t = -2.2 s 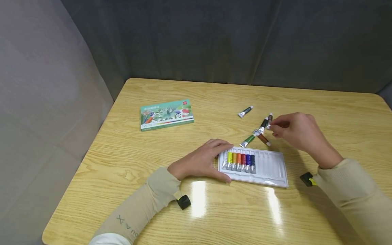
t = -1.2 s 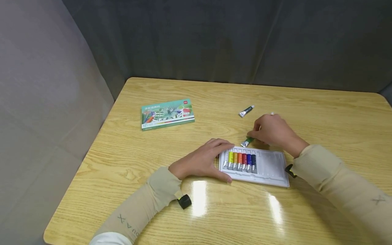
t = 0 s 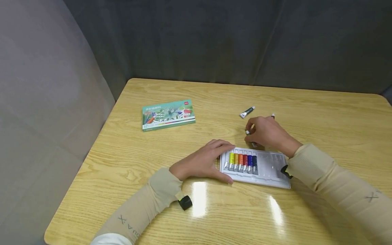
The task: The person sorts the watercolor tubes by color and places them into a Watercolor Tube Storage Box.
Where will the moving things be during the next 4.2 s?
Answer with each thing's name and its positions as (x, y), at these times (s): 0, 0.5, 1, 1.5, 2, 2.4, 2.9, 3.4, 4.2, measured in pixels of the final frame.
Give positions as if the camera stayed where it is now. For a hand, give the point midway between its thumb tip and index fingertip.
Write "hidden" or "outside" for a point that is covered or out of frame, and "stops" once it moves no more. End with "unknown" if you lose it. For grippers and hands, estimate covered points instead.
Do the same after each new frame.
green paint tube: (251, 139) (255, 138) (262, 137) (268, 144) (267, 152) (263, 158) (260, 161) (259, 163) (259, 164)
right hand: (249, 136) (253, 135) (260, 132) (265, 138) (265, 146) (263, 151) (262, 154) (262, 156) (262, 159)

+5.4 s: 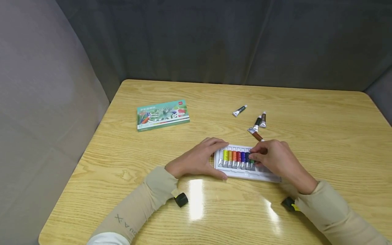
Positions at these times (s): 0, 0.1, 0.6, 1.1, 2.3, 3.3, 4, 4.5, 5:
dark green paint tube: (240, 110) (240, 110) (240, 110) (240, 110) (240, 110) (242, 111) (246, 115) (246, 119) (248, 126)
right hand: (254, 154) (254, 154) (254, 153) (253, 143) (250, 108) (244, 109) (246, 113) (246, 116) (248, 122)

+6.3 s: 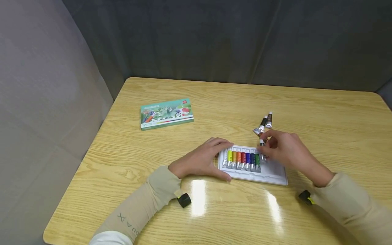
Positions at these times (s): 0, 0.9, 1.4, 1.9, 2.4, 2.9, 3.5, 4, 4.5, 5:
dark green paint tube: (263, 150) (262, 159) stops
right hand: (262, 145) (264, 154) (264, 156) stops

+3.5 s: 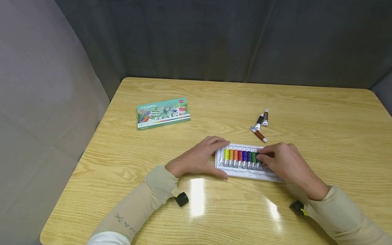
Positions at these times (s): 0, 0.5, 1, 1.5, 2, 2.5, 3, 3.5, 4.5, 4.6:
right hand: (261, 153) (261, 155) (263, 155) (263, 154) (267, 142) (269, 131) (263, 136) (260, 140) (260, 135) (258, 135)

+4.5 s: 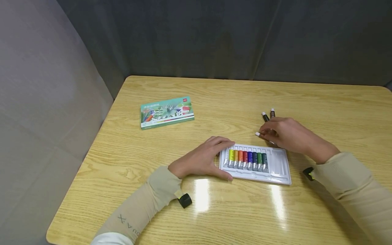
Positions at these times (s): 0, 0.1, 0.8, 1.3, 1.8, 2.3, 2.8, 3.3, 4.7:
reddish-brown paint tube: (265, 138) (265, 138) (270, 138) (274, 142) (270, 154) (269, 158) stops
right hand: (266, 136) (264, 135) (268, 137) (271, 137) (270, 150) (271, 154) stops

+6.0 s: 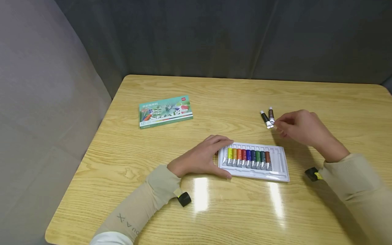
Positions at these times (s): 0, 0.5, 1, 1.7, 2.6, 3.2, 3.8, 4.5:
dark brown paint tube: (271, 115) (272, 115) (271, 116) (276, 121) (281, 128) (282, 134) (280, 143) (273, 156)
right hand: (278, 124) (276, 112) (273, 111) (275, 119) (279, 127) (281, 131) (280, 137) (272, 150)

